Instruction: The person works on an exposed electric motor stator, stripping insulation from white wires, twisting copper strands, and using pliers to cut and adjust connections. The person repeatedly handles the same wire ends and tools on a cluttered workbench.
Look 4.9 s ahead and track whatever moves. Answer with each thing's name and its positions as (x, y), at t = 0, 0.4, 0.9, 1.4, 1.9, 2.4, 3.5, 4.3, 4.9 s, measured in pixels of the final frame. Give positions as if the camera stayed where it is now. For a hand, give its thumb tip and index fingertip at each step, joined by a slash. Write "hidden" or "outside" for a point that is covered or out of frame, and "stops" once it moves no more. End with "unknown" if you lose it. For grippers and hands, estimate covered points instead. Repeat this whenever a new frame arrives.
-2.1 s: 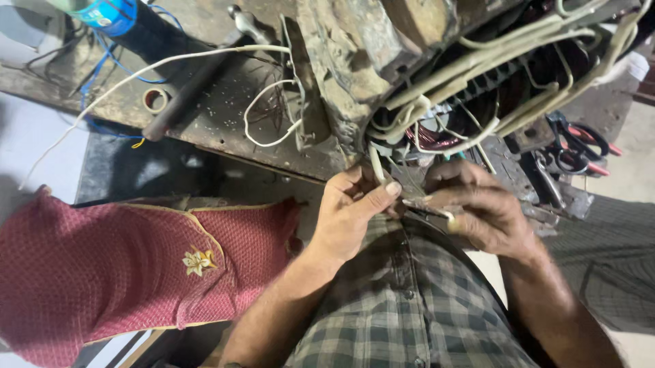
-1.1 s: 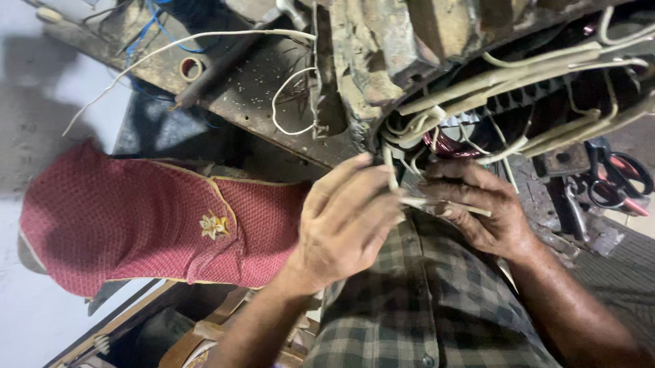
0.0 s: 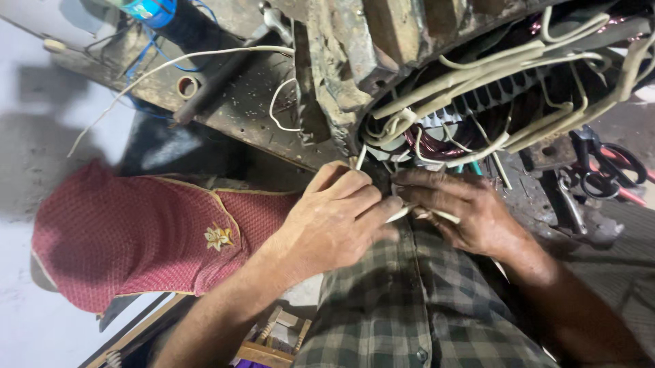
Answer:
white sleeved stator lead wire: (399, 214) (401, 205) (409, 201) (387, 200) (384, 197) (404, 210) (394, 211) (400, 207) (399, 204)
left hand: (394, 239)/(396, 205) (393, 224)/(388, 200) (404, 221)/(402, 197) (374, 208)/(372, 192) (376, 206)/(374, 193) (398, 210)/(411, 201) (392, 218)/(392, 206) (390, 216)/(391, 206) (398, 214)/(392, 200)
right hand: (416, 208)/(402, 197) (428, 212)/(429, 201) (435, 202)/(422, 190) (447, 213)/(421, 202) (416, 211)/(419, 203) (412, 208)/(408, 191) (406, 209)/(409, 204) (405, 216)/(403, 200) (412, 209)/(413, 203)

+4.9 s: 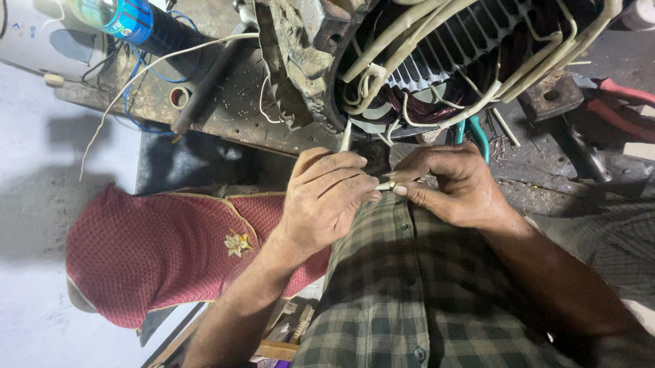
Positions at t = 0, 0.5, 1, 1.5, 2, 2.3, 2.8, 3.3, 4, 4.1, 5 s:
white sleeved stator lead wire: (384, 186) (386, 187) (386, 186) (390, 191) (382, 187) (379, 183) (386, 186) (388, 183) (352, 187) (348, 180) (343, 164)
left hand: (382, 197)/(373, 183) (388, 197)/(380, 183) (394, 190)/(375, 182) (387, 202)/(383, 187) (378, 204)/(368, 179) (364, 194)/(357, 197) (377, 198)/(373, 172) (373, 201)/(374, 177) (345, 168)/(379, 134) (337, 156)/(377, 125) (337, 151)/(368, 116)
right hand: (399, 190)/(399, 183) (403, 183)/(400, 182) (401, 192)/(404, 189) (410, 190)/(406, 190) (403, 187)/(409, 176) (410, 182)/(408, 179) (409, 184)/(417, 164) (402, 181)/(410, 171) (355, 212)/(370, 185) (356, 201)/(367, 185) (356, 181)/(380, 177)

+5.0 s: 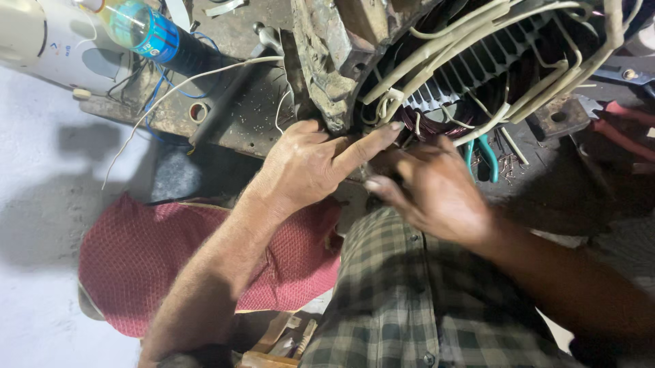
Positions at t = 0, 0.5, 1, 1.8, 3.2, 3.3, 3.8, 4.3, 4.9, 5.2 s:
white sleeved stator lead wire: (365, 170) (374, 178) (389, 186) (382, 185) (384, 202) (378, 206) (383, 203) (378, 200) (400, 196) (399, 195)
left hand: (360, 156)/(391, 124) (354, 154)/(387, 129) (361, 162)/(409, 143) (353, 168)/(382, 147) (381, 212)/(360, 198) (374, 222)/(354, 204) (367, 216)/(352, 206) (364, 208)/(353, 194) (392, 200)/(396, 184) (394, 196)/(396, 179)
right hand: (377, 187)/(398, 185) (387, 199)/(391, 191) (406, 206)/(400, 184) (396, 213)/(401, 189) (409, 209)/(392, 186) (405, 212)/(388, 192) (409, 208)/(403, 191) (414, 193)/(406, 191) (416, 191)/(410, 186) (416, 191)/(412, 184)

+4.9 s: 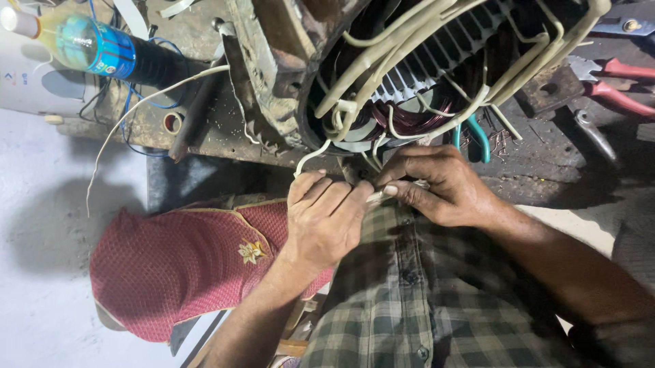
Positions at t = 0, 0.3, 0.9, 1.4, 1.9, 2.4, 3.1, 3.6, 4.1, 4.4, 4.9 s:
white sleeved stator lead wire: (374, 196) (373, 196) (367, 182) (336, 196) (337, 193) (337, 198) (355, 189) (366, 188) (365, 182) (364, 165) (360, 168)
left hand: (366, 201)/(368, 185) (368, 197)/(367, 180) (366, 190)/(367, 181) (299, 160)/(306, 142) (304, 158)/(322, 154) (293, 164)/(308, 163) (334, 189)/(324, 172) (381, 165)/(381, 153) (388, 158)/(381, 139) (379, 161)/(379, 149) (376, 158)/(373, 146)
right hand: (389, 190)/(384, 184) (389, 190)/(385, 183) (386, 183)/(384, 177) (375, 215)/(367, 177) (362, 213)/(351, 188) (366, 213)/(366, 192) (414, 180)/(416, 146) (395, 200)/(396, 155) (402, 170)/(402, 141) (401, 155)/(403, 139) (398, 156)/(399, 112)

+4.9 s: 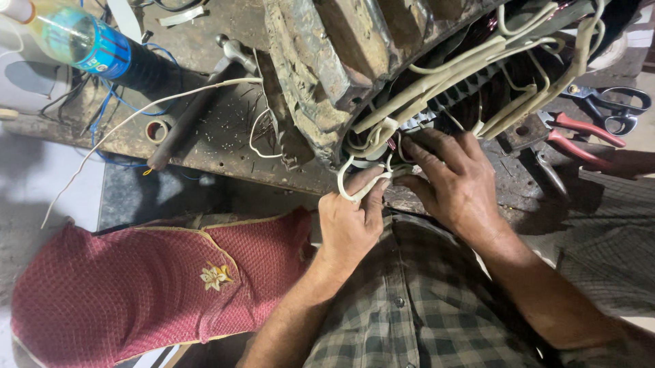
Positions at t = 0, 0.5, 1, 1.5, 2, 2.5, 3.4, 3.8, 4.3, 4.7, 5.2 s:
white sleeved stator lead wire: (364, 190) (365, 206) (362, 195) (354, 197) (352, 195) (353, 186) (358, 205) (360, 195) (356, 177) (361, 172) (352, 167)
left hand: (382, 183)/(382, 171) (386, 184)/(385, 165) (382, 182)/(372, 178) (372, 181)/(369, 178) (341, 205)/(325, 194) (345, 209)/(332, 195) (365, 208)/(339, 184) (366, 203)/(343, 176) (365, 195)/(345, 175) (362, 193)/(344, 170) (277, 167)/(269, 155)
right hand: (402, 181)/(407, 141) (404, 174)/(412, 149) (405, 166)/(416, 145) (395, 176)/(408, 157) (409, 215)/(424, 167) (400, 194)/(427, 140) (378, 193)/(380, 181) (382, 192)/(377, 185) (389, 177)/(385, 175) (386, 177)/(384, 175) (357, 182)/(367, 174)

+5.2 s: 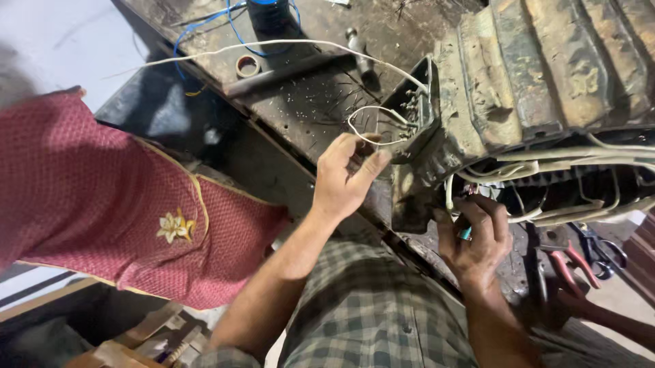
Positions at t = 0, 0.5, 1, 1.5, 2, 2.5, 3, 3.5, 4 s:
white sleeved stator lead wire: (449, 192) hidden hidden hidden hidden hidden (451, 220) (448, 226) (454, 213)
thin white looped wire: (350, 122) (346, 117) (346, 119) (345, 108) (353, 110) (360, 127) (363, 133) stops
left hand: (381, 159)/(373, 146) (373, 153)/(375, 153) (368, 152)/(364, 157) (359, 148)/(361, 148) (382, 159)/(385, 160) (368, 169)/(372, 165) (374, 186)/(366, 191) (470, 244)/(422, 172) (443, 221)/(404, 163)
right hand: (441, 206)/(460, 204) (459, 207)/(464, 197) (472, 217)/(474, 212) (459, 216)/(468, 213) (476, 235)/(477, 238) (470, 231)/(491, 225) (473, 250)/(528, 229) (485, 240)/(517, 221) (486, 246)/(515, 228)

